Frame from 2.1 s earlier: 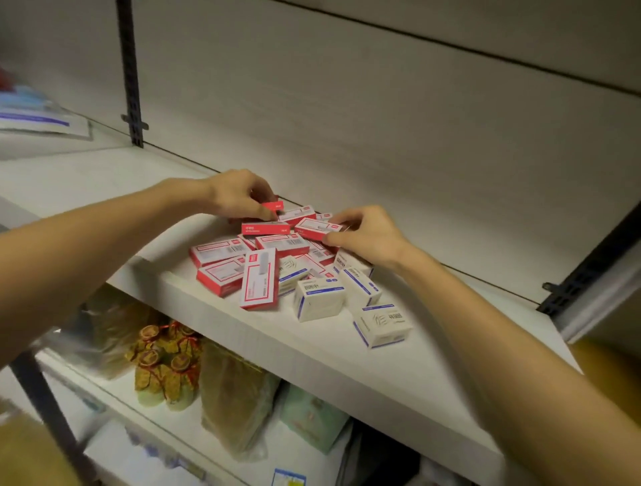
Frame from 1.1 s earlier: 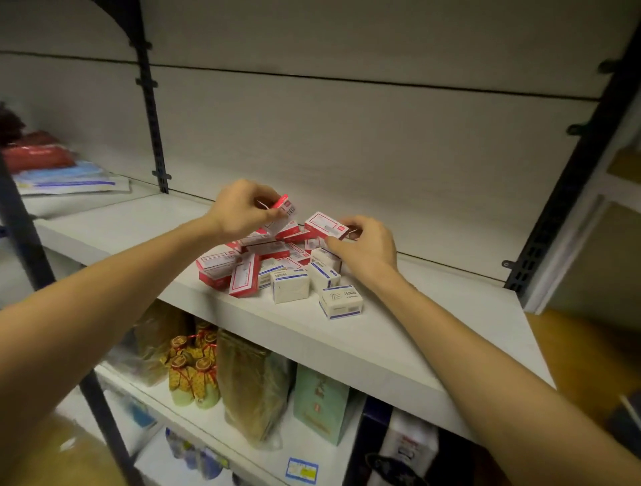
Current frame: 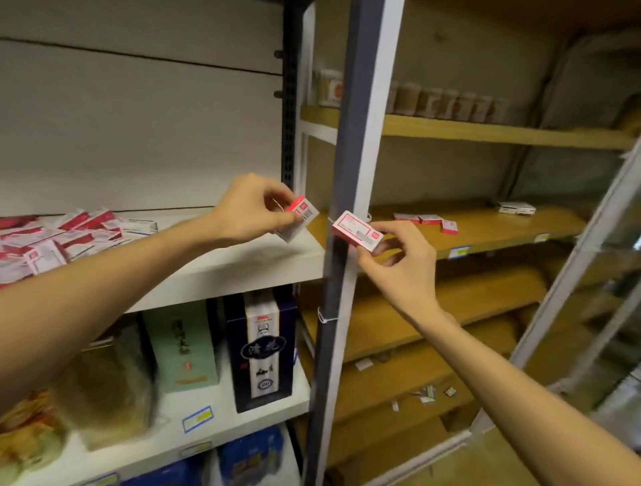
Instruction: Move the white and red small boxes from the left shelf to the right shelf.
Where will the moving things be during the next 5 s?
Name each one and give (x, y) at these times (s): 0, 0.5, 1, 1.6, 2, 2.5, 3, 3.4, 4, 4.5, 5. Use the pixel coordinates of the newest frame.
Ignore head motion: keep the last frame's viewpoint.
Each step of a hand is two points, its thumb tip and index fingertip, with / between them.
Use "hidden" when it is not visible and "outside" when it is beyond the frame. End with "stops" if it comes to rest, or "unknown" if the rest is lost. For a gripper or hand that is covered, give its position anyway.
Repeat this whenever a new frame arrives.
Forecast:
small red and white box: (297, 217) (447, 230) (435, 225) (421, 223) (406, 217) stops
small red and white box: (358, 230) (476, 242) (492, 236) (445, 227) (429, 220) stops
left hand: (297, 215)/(299, 207) (461, 237)/(457, 222) (444, 225)/(441, 219) (440, 225)/(423, 204) (431, 213)/(401, 204) (417, 216)/(387, 203) (420, 239)/(404, 209) (348, 248)/(319, 216) (127, 243)/(76, 217) (32, 222)/outside (33, 217)/outside
right hand: (357, 244)/(371, 223) (479, 254)/(487, 235) (501, 241)/(500, 226) (455, 228)/(450, 213) (439, 220)/(434, 209) (433, 217)/(425, 201) (423, 250)/(405, 235) (377, 295)/(353, 271) (194, 253)/(184, 230) (104, 203)/(99, 182) (71, 215)/(58, 198)

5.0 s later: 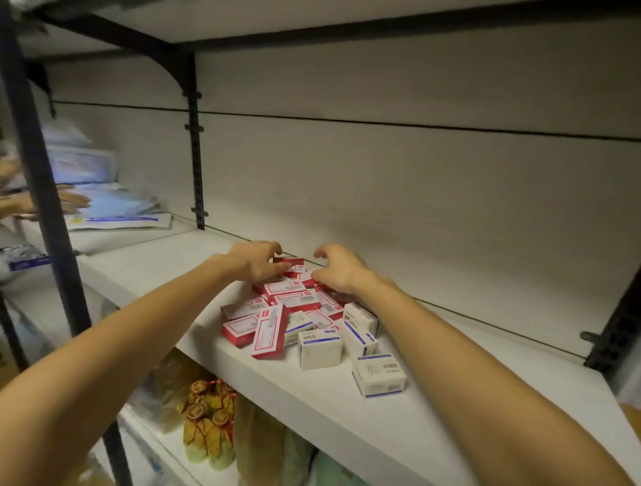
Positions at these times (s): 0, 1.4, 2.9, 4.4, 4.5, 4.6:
small red and white box: (290, 264) (382, 290) outside outside stops
small red and white box: (311, 276) (434, 321) hidden outside outside outside
left hand: (293, 262)/(279, 251) (362, 291)/(389, 279) outside outside unknown
right hand: (314, 271)/(314, 251) (432, 333)/(461, 315) unknown

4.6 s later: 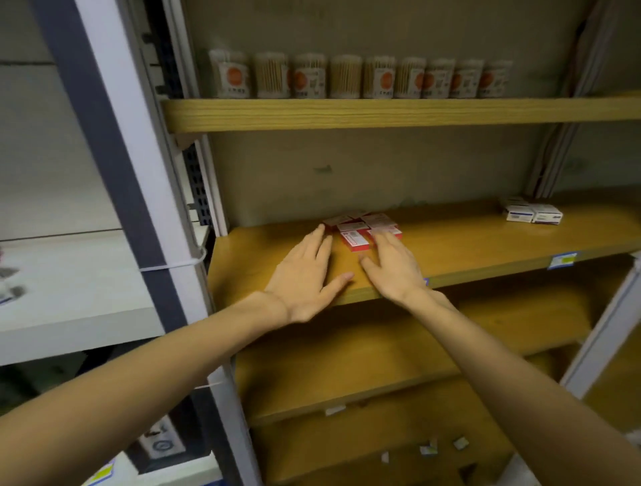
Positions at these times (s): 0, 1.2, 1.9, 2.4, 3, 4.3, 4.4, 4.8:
small red and white box: hidden hidden hidden outside outside (291, 312) (305, 296) (347, 276)
small red and white box: hidden hidden outside outside outside (358, 309) (371, 302) (396, 267)
left hand: (352, 270)/(331, 233) outside outside outside outside (298, 321)/(314, 287) (312, 302)/(323, 270) (355, 279)/(352, 253)
right hand: (361, 252)/(374, 230) outside outside outside outside/(0, 210) (351, 313)/(378, 289) (364, 306)/(391, 284) (388, 272)/(412, 246)

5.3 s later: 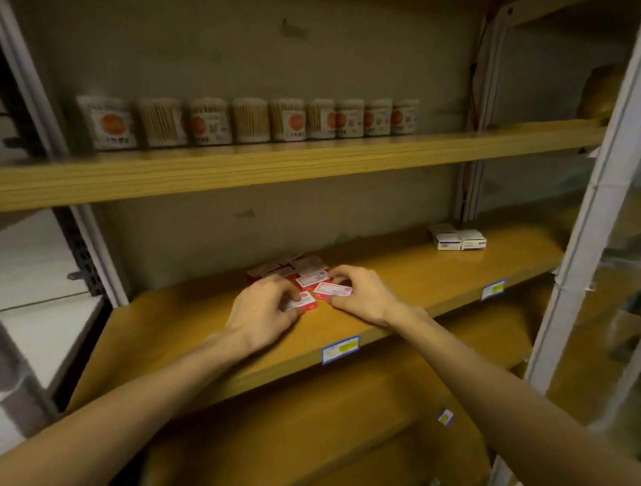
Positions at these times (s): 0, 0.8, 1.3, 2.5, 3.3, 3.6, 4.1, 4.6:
small red and white box: (301, 301) (289, 286) hidden hidden hidden hidden hidden hidden
small red and white box: (333, 291) (327, 277) hidden hidden hidden hidden hidden hidden
left hand: (303, 307)/(300, 296) (301, 303)/(281, 275) (172, 456)/(193, 359) outside outside outside outside outside
right hand: (325, 300)/(329, 273) (321, 275)/(325, 253) (252, 346)/(276, 304) outside outside outside outside outside

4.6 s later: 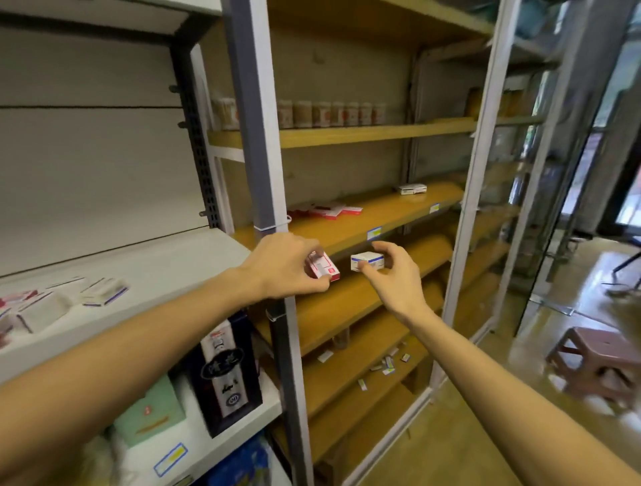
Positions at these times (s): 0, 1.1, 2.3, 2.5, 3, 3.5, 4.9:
small red and white box: (324, 266) (348, 222) (364, 208) (362, 206) (358, 202) hidden hidden
small white box with blue stripe: (368, 262) (367, 218) (394, 200) (399, 198) (408, 194) stops
left hand: (333, 276)/(325, 257) (357, 221)/(339, 217) (377, 206)/(366, 198) (388, 195)/(377, 192) (402, 193)/(392, 189) (394, 192)/(376, 185) (206, 271)/(172, 259)
right hand: (360, 262)/(374, 241) (360, 221)/(370, 203) (391, 202)/(390, 190) (397, 199)/(397, 188) (418, 194)/(415, 182) (398, 187)/(392, 180) (236, 281)/(208, 258)

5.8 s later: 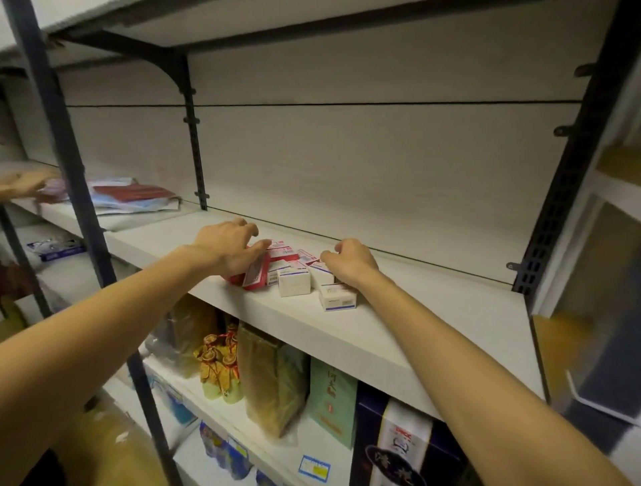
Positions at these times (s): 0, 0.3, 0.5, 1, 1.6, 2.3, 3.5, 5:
small red and white box: hidden hidden hidden (252, 239) (316, 240) hidden outside hidden
small red and white box: hidden (310, 256) (308, 254) (303, 250) (382, 267) hidden outside hidden
left hand: (272, 239)/(256, 233) (268, 231)/(255, 234) (265, 232)/(256, 236) (270, 244)/(270, 239) (347, 245)/(347, 240) outside outside outside/(554, 432)
right hand: (326, 252)/(335, 256) (313, 245)/(322, 257) (297, 248)/(310, 262) (305, 258)/(314, 249) (384, 272)/(397, 266) unknown

